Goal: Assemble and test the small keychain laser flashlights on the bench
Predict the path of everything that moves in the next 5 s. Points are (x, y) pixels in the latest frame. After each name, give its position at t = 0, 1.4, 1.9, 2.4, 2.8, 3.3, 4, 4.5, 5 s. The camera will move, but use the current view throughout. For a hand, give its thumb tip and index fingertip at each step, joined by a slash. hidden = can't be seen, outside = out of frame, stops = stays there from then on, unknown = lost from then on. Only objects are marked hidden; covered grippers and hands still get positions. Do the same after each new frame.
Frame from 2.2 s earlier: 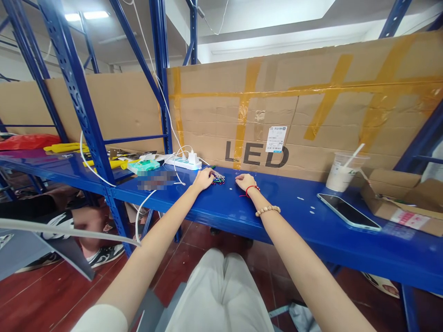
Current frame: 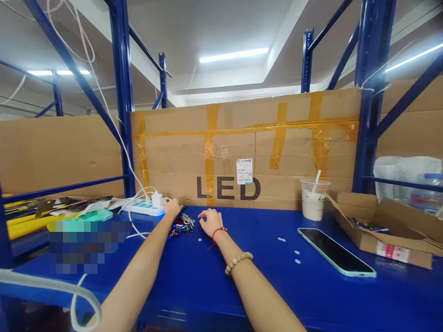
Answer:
left hand: (183, 205)/(180, 202) (186, 201)/(194, 204) (183, 203)/(190, 205) (176, 198)/(177, 197) (190, 212)/(190, 208) unknown
right hand: (202, 218)/(197, 219) (242, 194)/(242, 195) unknown

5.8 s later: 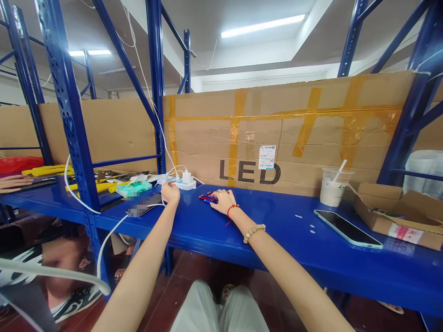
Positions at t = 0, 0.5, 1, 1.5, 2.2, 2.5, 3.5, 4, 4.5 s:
left hand: (176, 180)/(174, 180) (167, 185)/(171, 179) (169, 185)/(174, 180) (172, 185)/(176, 181) (228, 182)/(236, 184) (231, 179)/(241, 182) (225, 178)/(238, 183) (230, 181)/(243, 188) (228, 181)/(242, 187)
right hand: (210, 202)/(213, 197) (211, 202)/(215, 201) (219, 196)/(223, 200) (231, 191)/(232, 192) (242, 192)/(249, 203) (240, 198)/(249, 209) (241, 197)/(245, 209) (239, 198)/(249, 209) (239, 197)/(250, 206)

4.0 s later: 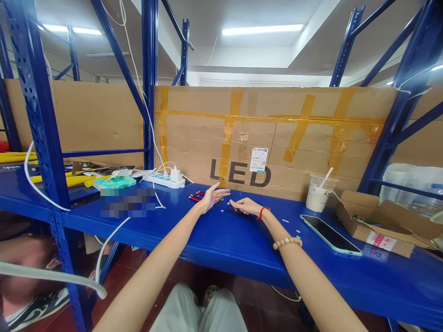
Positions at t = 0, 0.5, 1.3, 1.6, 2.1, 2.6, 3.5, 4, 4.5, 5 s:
blue keychain flashlight: (237, 207) (236, 207) (240, 205) (238, 206) (239, 208) (238, 209) (238, 209) (238, 209) (239, 210) (229, 202)
left hand: (220, 182)/(233, 189) (218, 181)/(232, 189) (217, 181)/(231, 188) (218, 181)/(232, 188) (218, 183)/(231, 191) (218, 184)/(229, 193) (218, 184)/(229, 193) (216, 182)/(227, 192) (216, 182)/(227, 192) (231, 196)/(230, 197)
right hand: (228, 200)/(238, 211) (228, 199)/(239, 209) (232, 195)/(239, 207) (230, 198)/(241, 208) (230, 200)/(235, 212) (229, 199)/(239, 211) (229, 198)/(240, 211) (230, 199)/(238, 212) (230, 198)/(238, 212) (225, 196)/(223, 202)

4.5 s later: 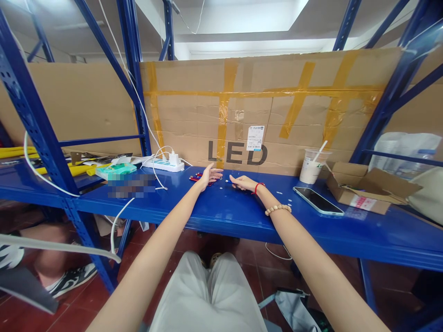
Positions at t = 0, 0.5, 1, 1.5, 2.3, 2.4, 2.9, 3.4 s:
blue keychain flashlight: (236, 185) (227, 179) (210, 189) hidden hidden hidden hidden hidden
left hand: (213, 162)/(224, 171) (228, 174)/(227, 175) (207, 168)/(205, 167) (224, 174)/(223, 177) (208, 178)/(199, 174) (207, 181)/(199, 174) (212, 178)/(206, 171) (205, 177)/(199, 174)
right hand: (227, 175)/(235, 188) (222, 174)/(221, 181) (218, 186)/(218, 185) (213, 193)/(220, 194) (223, 183)/(219, 182) (225, 183)/(221, 182) (227, 182)/(224, 181) (224, 181)/(226, 181)

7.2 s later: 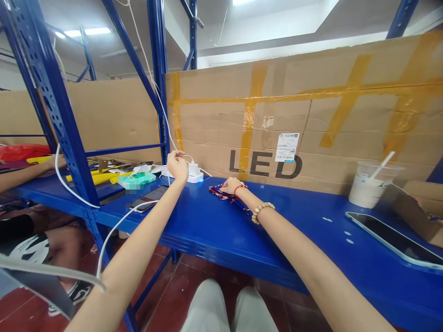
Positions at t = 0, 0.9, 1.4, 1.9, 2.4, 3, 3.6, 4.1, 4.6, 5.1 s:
blue keychain flashlight: hidden (251, 181) (251, 187) (232, 186) (230, 186) (227, 186) hidden hidden hidden hidden
left hand: (179, 160)/(185, 155) (214, 154)/(220, 151) (223, 169)/(228, 168) (214, 170)/(217, 170) (200, 160)/(203, 159) (207, 164)/(209, 161) (202, 162)/(204, 159) (207, 166)/(209, 164) (220, 175)/(225, 169) (242, 187)/(248, 180)
right hand: (220, 188)/(224, 187) (252, 184)/(249, 188) (252, 186)/(250, 193) (235, 187)/(235, 190) (222, 189)/(224, 189) (241, 192)/(242, 191) (228, 184)/(228, 183) (231, 189)/(232, 188) (242, 184)/(240, 184) (247, 188)/(248, 189)

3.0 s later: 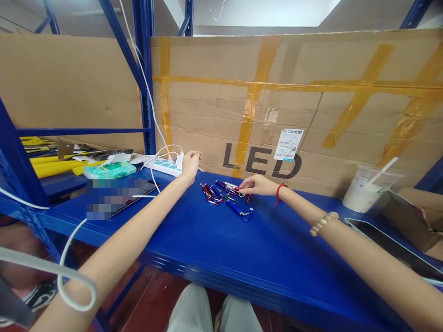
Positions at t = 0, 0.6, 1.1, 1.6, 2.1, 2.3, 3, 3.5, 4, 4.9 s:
left hand: (198, 157)/(202, 155) (193, 155)/(195, 152) (199, 161)/(201, 157) (214, 172)/(220, 165) (240, 188)/(246, 180) (241, 193)/(247, 178) (176, 139)/(176, 134) (184, 146)/(184, 142) (190, 149)/(191, 145) (196, 158)/(200, 157)
right hand: (237, 192)/(237, 191) (221, 182)/(221, 181) (225, 188)/(226, 187) (239, 184)/(235, 183) (244, 188)/(244, 189) (231, 185)/(233, 186) (232, 190)/(234, 189) (239, 186)/(237, 182) (235, 187)/(238, 186) (234, 186)/(235, 186)

